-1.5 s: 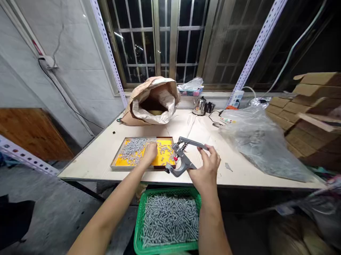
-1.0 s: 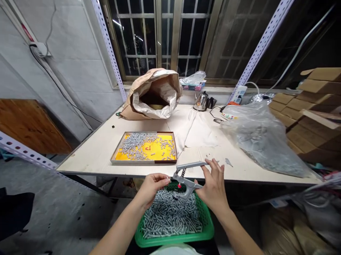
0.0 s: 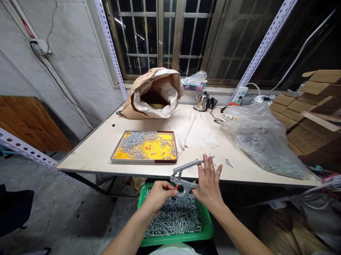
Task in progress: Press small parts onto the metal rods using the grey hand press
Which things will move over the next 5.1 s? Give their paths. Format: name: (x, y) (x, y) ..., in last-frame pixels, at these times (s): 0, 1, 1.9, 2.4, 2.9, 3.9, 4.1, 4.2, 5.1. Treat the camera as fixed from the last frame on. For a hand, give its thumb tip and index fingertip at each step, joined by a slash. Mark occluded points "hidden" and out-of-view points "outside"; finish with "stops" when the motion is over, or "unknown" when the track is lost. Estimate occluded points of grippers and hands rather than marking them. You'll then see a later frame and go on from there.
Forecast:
grey hand press: (184, 182) (180, 180) (190, 193) (187, 187) (180, 171) (179, 174) (178, 175) stops
small metal rod: hidden hidden hidden hidden (163, 161) (171, 181) (170, 181) stops
left hand: (179, 192)/(175, 192) (177, 191)/(175, 195) (157, 136)/(155, 133) (147, 146)/(151, 146) (163, 161)/(161, 155) (173, 182)/(167, 168) (172, 181)/(166, 167) (172, 182)/(166, 168) (172, 184)/(165, 171)
right hand: (198, 182)/(197, 161) (188, 174)/(191, 171) (199, 187)/(201, 176) (196, 183)/(198, 172) (191, 167)/(191, 155) (188, 172)/(190, 156) (187, 171)/(190, 156) (187, 171)/(189, 156) (185, 170)/(185, 159)

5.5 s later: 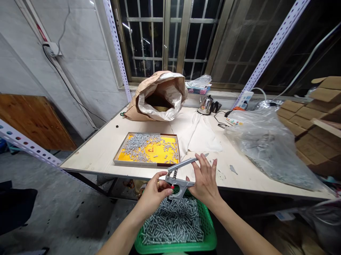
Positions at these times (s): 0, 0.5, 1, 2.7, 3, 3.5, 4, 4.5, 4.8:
small metal rod: hidden hidden hidden hidden (170, 180) (174, 188) (174, 193) (174, 190) (171, 191)
left hand: (175, 190)/(168, 174) (175, 192)/(168, 173) (166, 181)/(162, 174) unknown
right hand: (190, 176)/(190, 161) (189, 176)/(189, 161) (187, 177)/(187, 173) unknown

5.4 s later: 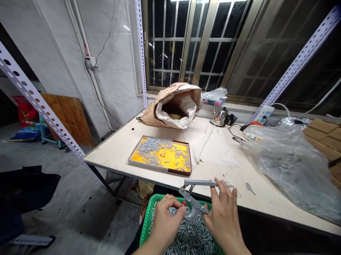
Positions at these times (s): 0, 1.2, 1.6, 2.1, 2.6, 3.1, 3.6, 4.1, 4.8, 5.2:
grey hand press: (193, 201) (208, 213) (199, 190) (194, 191) (192, 194) (192, 190) (191, 194) (206, 211) (206, 212) (202, 207)
small metal rod: hidden hidden (181, 184) (185, 196) (183, 201) (185, 197) (182, 201) hidden hidden hidden
left hand: (183, 206)/(183, 213) (171, 147)/(168, 145) (182, 182)/(180, 183) (188, 197)/(183, 198) (186, 203)/(182, 203) (179, 185)/(183, 196) (185, 203)/(182, 208) (176, 209)/(177, 208) (170, 151)/(169, 147) (169, 148)/(167, 145)
right hand: (209, 202)/(210, 186) (222, 218)/(225, 197) (214, 193)/(215, 176) (206, 194)/(208, 172) (204, 195)/(207, 172) (204, 192)/(202, 189) (201, 189)/(203, 181) (220, 209)/(221, 196) (218, 208)/(221, 196) (216, 204)/(217, 192)

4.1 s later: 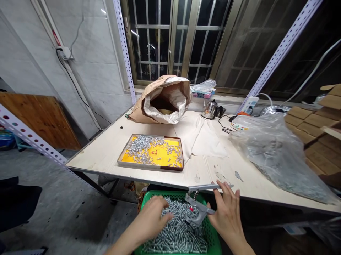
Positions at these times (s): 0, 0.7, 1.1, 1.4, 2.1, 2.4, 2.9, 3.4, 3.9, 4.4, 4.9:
grey hand press: (198, 204) (198, 205) (194, 201) (195, 190) (189, 193) (188, 193) (185, 195) (180, 187) (184, 191) (199, 201) (200, 194)
small metal rod: hidden hidden hidden (176, 183) (179, 200) (178, 199) (177, 204) (175, 191) (174, 197) hidden hidden
left hand: (169, 207)/(169, 205) (162, 148)/(160, 144) (159, 145)/(158, 143) (176, 178)/(172, 170) (179, 200)/(176, 181) (178, 199)/(175, 177) (180, 206)/(174, 182) (173, 183)/(176, 191) (173, 195)/(171, 198) (158, 151)/(159, 151) (173, 165)/(171, 164)
right hand: (211, 201)/(211, 188) (209, 199)/(211, 188) (208, 196)/(208, 185) (207, 190)/(207, 176) (200, 196)/(200, 178) (198, 195)/(201, 176) (197, 193)/(196, 182) (190, 188)/(192, 187) (197, 191)/(199, 177) (210, 201)/(215, 188) (211, 194)/(215, 181)

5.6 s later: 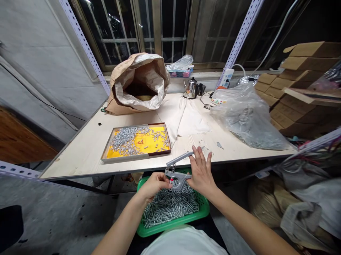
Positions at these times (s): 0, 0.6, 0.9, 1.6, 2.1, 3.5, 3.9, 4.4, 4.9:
grey hand press: (178, 174) (176, 172) (174, 172) (180, 176) (186, 181) (181, 174) (179, 171) (176, 169) (180, 185)
small metal rod: (171, 183) (169, 182) (167, 178) (161, 181) hidden hidden hidden hidden hidden
small metal rod: hidden hidden hidden hidden hidden (173, 181) (171, 179) (169, 180) (161, 188)
left hand: (174, 187)/(170, 185) (172, 181)/(170, 183) (164, 172)/(168, 179) (162, 181)/(161, 189) (143, 140)/(143, 138) (176, 183)/(174, 185) (172, 176)/(173, 176) (172, 176)/(174, 181) (164, 189)/(162, 198)
right hand: (190, 174)/(187, 157) (184, 167)/(185, 157) (183, 169)/(185, 168) (192, 175)/(190, 162) (198, 177)/(196, 164) (192, 172)/(190, 158) (189, 167)/(189, 156) (185, 166)/(186, 162) (192, 186)/(191, 171)

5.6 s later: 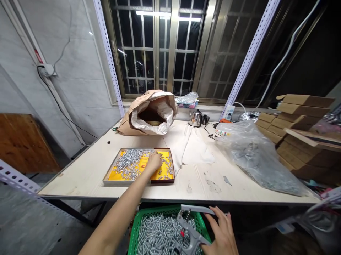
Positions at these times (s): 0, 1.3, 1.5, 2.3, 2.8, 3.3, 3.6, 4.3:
grey hand press: (191, 230) (192, 234) (191, 227) (187, 206) (184, 213) (185, 213) (183, 212) (172, 201)
small metal rod: hidden hidden hidden (176, 212) (175, 222) (176, 222) (175, 225) (167, 214)
left hand: (160, 161)/(162, 159) (159, 155)/(156, 152) (163, 153)/(160, 151) (178, 209)/(170, 196) (175, 222)/(173, 200) (178, 224)/(174, 200) (178, 223)/(171, 198) (173, 215)/(171, 217)

